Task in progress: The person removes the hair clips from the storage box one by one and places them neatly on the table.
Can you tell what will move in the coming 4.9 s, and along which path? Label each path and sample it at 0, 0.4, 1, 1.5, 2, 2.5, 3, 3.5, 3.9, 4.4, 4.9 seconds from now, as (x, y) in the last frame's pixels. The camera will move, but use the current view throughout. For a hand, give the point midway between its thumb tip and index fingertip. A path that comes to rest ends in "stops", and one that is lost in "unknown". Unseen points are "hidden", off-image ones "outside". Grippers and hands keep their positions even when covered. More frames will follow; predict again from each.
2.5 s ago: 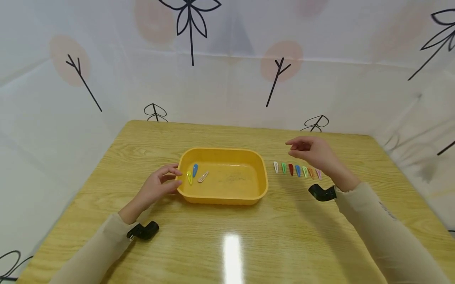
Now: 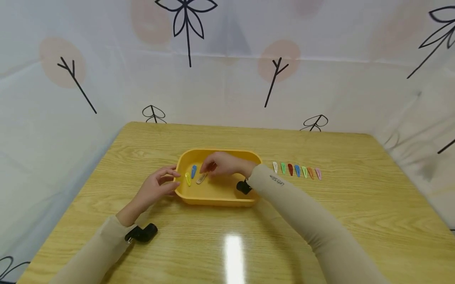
beige hair clip: (201, 179) (201, 179) (200, 181) (198, 181) (197, 178) (195, 175) (196, 163) (209, 156) (228, 153) (259, 152) (281, 156)
right hand: (211, 175) (209, 175) (206, 183) (203, 184) (207, 183) (203, 175) (202, 163) (215, 158) (233, 154) (264, 152) (286, 156)

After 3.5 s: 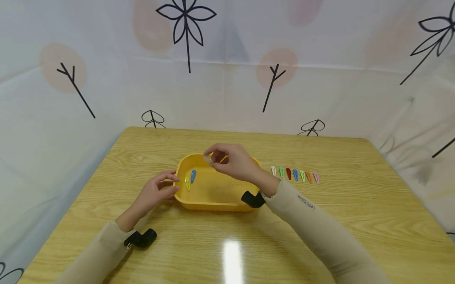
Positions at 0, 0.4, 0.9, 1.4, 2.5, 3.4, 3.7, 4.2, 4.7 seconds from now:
beige hair clip: (208, 160) (227, 157) (257, 155) (279, 160) (311, 167) (323, 174) (323, 177) stops
right hand: (214, 161) (232, 158) (262, 156) (284, 159) (318, 165) (331, 173) (330, 175) stops

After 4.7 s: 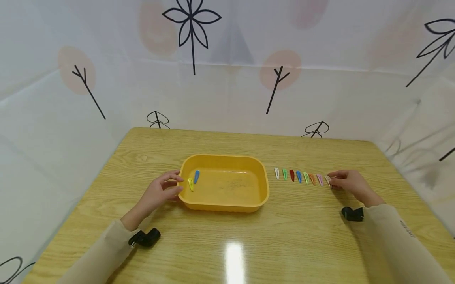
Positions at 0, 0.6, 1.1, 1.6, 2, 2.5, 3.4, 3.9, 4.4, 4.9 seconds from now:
right hand: (336, 179) (337, 176) (334, 167) (321, 162) (308, 159) (289, 157) (253, 152) (235, 158) (220, 164) (207, 171)

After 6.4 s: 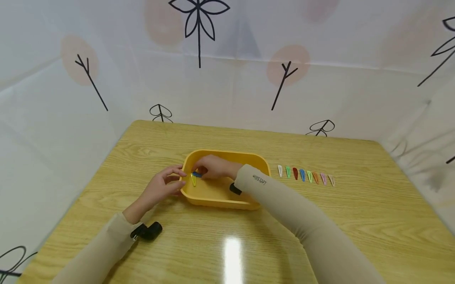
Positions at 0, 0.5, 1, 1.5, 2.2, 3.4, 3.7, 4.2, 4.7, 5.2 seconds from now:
blue hair clip: (198, 174) (199, 174) (199, 174) (200, 162) (217, 153) (278, 154) (291, 158) (317, 165) (336, 171) (343, 176)
right hand: (202, 176) (204, 176) (203, 175) (205, 163) (222, 153) (284, 153) (297, 157) (323, 164) (341, 169) (349, 173)

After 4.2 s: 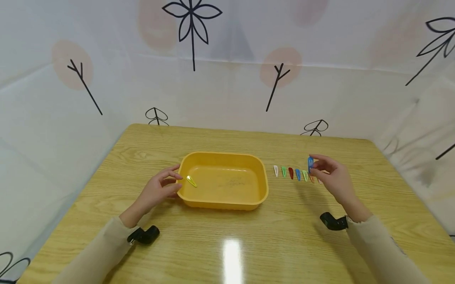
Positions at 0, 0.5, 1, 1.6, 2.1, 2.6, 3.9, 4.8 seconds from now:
blue hair clip: (311, 164) (329, 169) (336, 174) (335, 178) stops
right hand: (316, 163) (334, 168) (342, 171) (343, 175) (342, 177) (343, 177) (319, 157) (283, 152)

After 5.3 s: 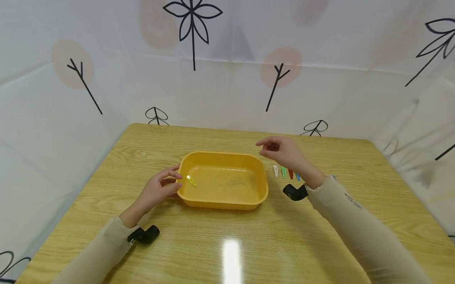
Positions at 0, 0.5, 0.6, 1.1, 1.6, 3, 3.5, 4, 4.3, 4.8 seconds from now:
yellow hair clip: (191, 181) (191, 181) (191, 181) (191, 181) (191, 181) (192, 179) (192, 179) (188, 169) (190, 161) (206, 148)
right hand: (265, 149) (244, 150) (240, 151) (222, 158) (207, 174) (197, 182) (198, 179) (195, 171) (196, 160) (213, 151)

